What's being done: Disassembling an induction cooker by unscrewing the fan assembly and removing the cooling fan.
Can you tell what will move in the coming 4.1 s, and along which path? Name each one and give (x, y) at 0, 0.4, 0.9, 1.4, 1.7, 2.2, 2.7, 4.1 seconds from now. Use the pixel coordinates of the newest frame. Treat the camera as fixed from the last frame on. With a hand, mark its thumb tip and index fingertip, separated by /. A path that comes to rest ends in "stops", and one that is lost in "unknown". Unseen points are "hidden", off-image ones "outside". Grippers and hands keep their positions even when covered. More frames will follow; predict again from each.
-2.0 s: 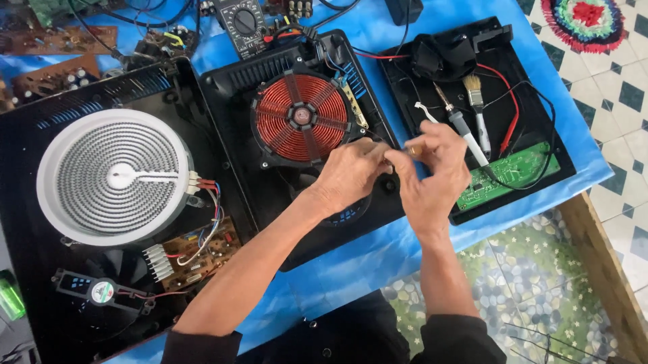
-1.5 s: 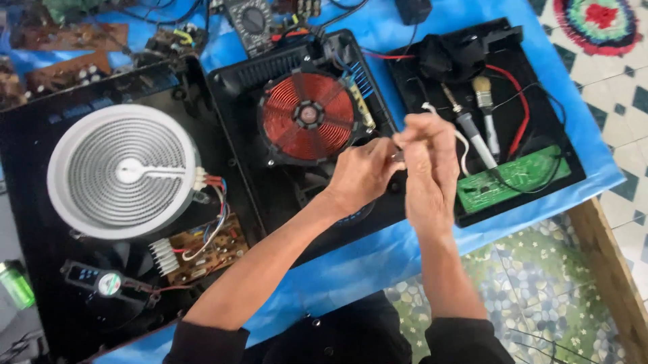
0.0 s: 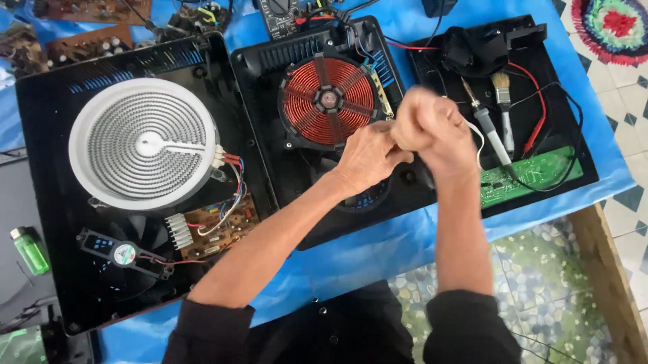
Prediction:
screwdriver with brass-coloured cap: hidden (412, 145) (418, 140) (420, 139) (422, 136) (425, 132) (428, 127) hidden
left hand: (414, 153)/(396, 149) (410, 153)/(392, 151) (413, 150)/(396, 153) (414, 149)/(402, 151) (409, 151)/(391, 153) (405, 153)/(387, 153) (409, 152)/(391, 153) (401, 163)/(391, 154)
right hand: (436, 105)/(422, 133) (446, 96)/(422, 110) (442, 108)/(422, 111) (450, 95)/(428, 121) (433, 104)/(428, 139) (424, 100)/(411, 129) (419, 118)/(411, 115) (453, 80)/(418, 120)

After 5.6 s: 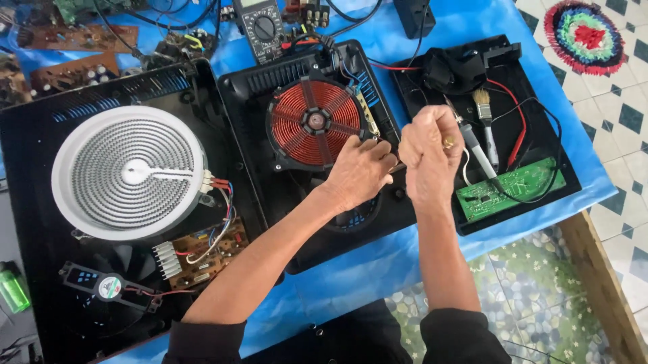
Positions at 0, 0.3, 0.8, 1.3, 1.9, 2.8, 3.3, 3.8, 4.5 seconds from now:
screwdriver with brass-coloured cap: (437, 148) (500, 176) (467, 225) (419, 233) (387, 230) (380, 201) (381, 179) (383, 153) (348, 135)
black cooling fan with bracket: (339, 194) (339, 194) (339, 194) (339, 194) (339, 194) (359, 180) hidden hidden (333, 170)
left hand: (394, 179)/(385, 168) (387, 165)/(383, 171) (392, 166)/(385, 173) (396, 168)/(387, 168) (321, 126)/(319, 133) (291, 171)/(291, 179) (301, 188)/(304, 190) (315, 228)/(317, 233) (321, 219)/(328, 222)
right hand: (430, 117)/(418, 127) (472, 166)/(480, 156) (438, 210)/(434, 206) (403, 213)/(397, 213) (356, 216)/(359, 216) (368, 192)/(362, 176) unknown

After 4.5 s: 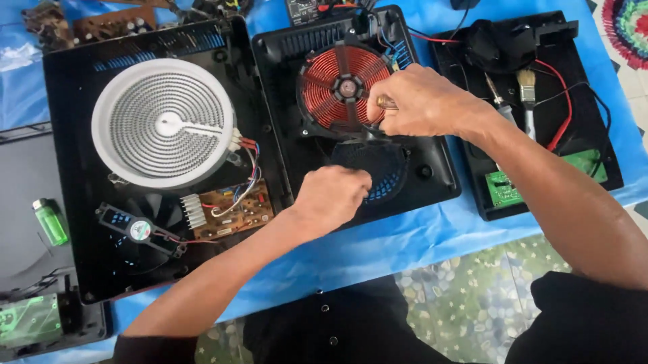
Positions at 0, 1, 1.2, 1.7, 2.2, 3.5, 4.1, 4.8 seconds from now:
screwdriver with brass-coloured cap: (390, 103) (405, 121) (406, 118) (404, 124) (408, 195) (400, 191) (433, 210) (463, 219)
black cooling fan with bracket: (371, 140) (372, 147) (376, 147) (374, 149) (369, 167) stops
left hand: (351, 190)/(357, 194) (358, 176)/(357, 185) (360, 171)/(360, 182) (356, 169)/(353, 179) (285, 194)/(293, 194) outside/(9, 205) (13, 185)/(33, 184) outside
right hand: (398, 121)/(379, 125) (397, 138)/(386, 137) (396, 136)/(390, 134) (396, 140)/(385, 140) (379, 186)/(367, 182) (382, 184)/(382, 174) (409, 209)/(409, 188) (431, 208)/(427, 195)

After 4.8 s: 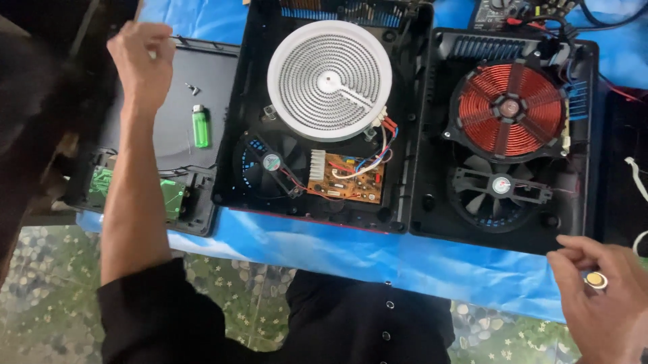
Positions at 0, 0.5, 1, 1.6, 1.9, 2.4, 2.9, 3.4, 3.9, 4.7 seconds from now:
screwdriver with brass-coloured cap: (595, 281) outside outside (633, 269) (636, 267) (634, 260) (646, 257) (647, 261) (633, 250) outside
black cooling fan with bracket: (500, 185) (500, 185) (502, 183) (515, 185) (539, 185) (574, 142) (571, 172) (576, 209) (576, 219) (587, 218)
left hand: (163, 39)/(175, 34) (414, 147)/(429, 127) (477, 182)/(490, 172) (496, 189)/(508, 178) (530, 174)/(533, 173) (544, 125)/(541, 141) (543, 169)/(552, 163) (551, 237)/(558, 212) (541, 262)/(571, 233) (517, 209)/(523, 199)
right hand: (558, 254)/(559, 240) (641, 252)/outside outside (614, 248)/(606, 245) (619, 248)/(607, 244) (615, 238)/(609, 234) (624, 235)/(620, 230) (632, 247)/(632, 223) (603, 231)/(617, 219) (635, 184)/outside

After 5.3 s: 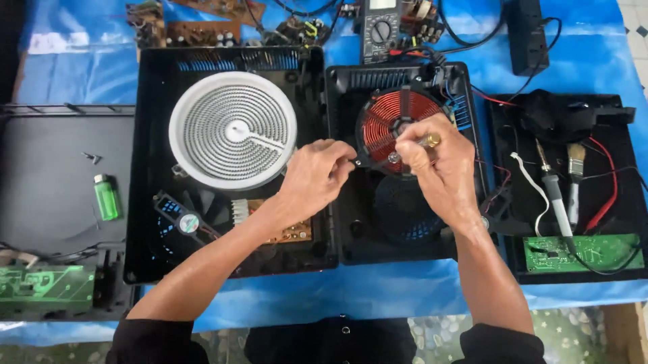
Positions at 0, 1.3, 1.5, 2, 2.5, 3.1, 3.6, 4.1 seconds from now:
screwdriver with brass-coloured cap: (427, 142) (384, 143) (387, 140) (387, 135) (385, 134) (384, 135) (381, 136) hidden
left hand: (347, 162)/(354, 159) (366, 159)/(354, 166) (367, 158)/(352, 166) (366, 158)/(353, 168) (370, 158)/(352, 166) (369, 160)/(349, 167) (373, 163)/(369, 149) (373, 153)/(363, 156)
right hand: (399, 140)/(398, 141) (361, 142)/(368, 142) (363, 140)/(372, 140) (360, 132)/(374, 135) (359, 132)/(372, 134) (358, 134)/(372, 135) (361, 143)/(376, 129) (378, 114)/(366, 122)

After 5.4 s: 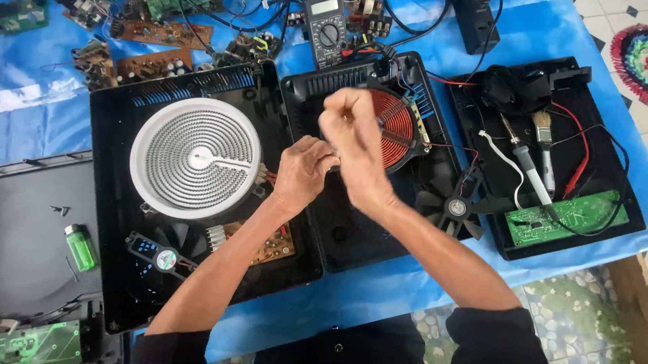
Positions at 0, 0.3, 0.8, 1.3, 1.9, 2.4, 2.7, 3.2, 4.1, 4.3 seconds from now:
screwdriver with brass-coloured cap: hidden (338, 148) (343, 124) (328, 136) (332, 137) (340, 146) (339, 146) (341, 152) (335, 140) (326, 143)
left hand: (340, 155)/(331, 160) (341, 156)/(330, 157) (342, 157)/(331, 156) (331, 161)/(322, 162) (332, 159)/(324, 167) (341, 163)/(328, 165) (333, 161)/(327, 167) (336, 160)/(323, 170) (335, 161)/(328, 160) (336, 162)/(323, 162)
right hand: (326, 114)/(325, 103) (331, 86)/(331, 122) (327, 129)/(341, 114) (311, 144)/(328, 128) (314, 146)/(332, 134) (329, 154)/(318, 146) (323, 156)/(339, 136) (334, 158)/(329, 144) (323, 155)/(336, 130) (311, 148)/(332, 132)

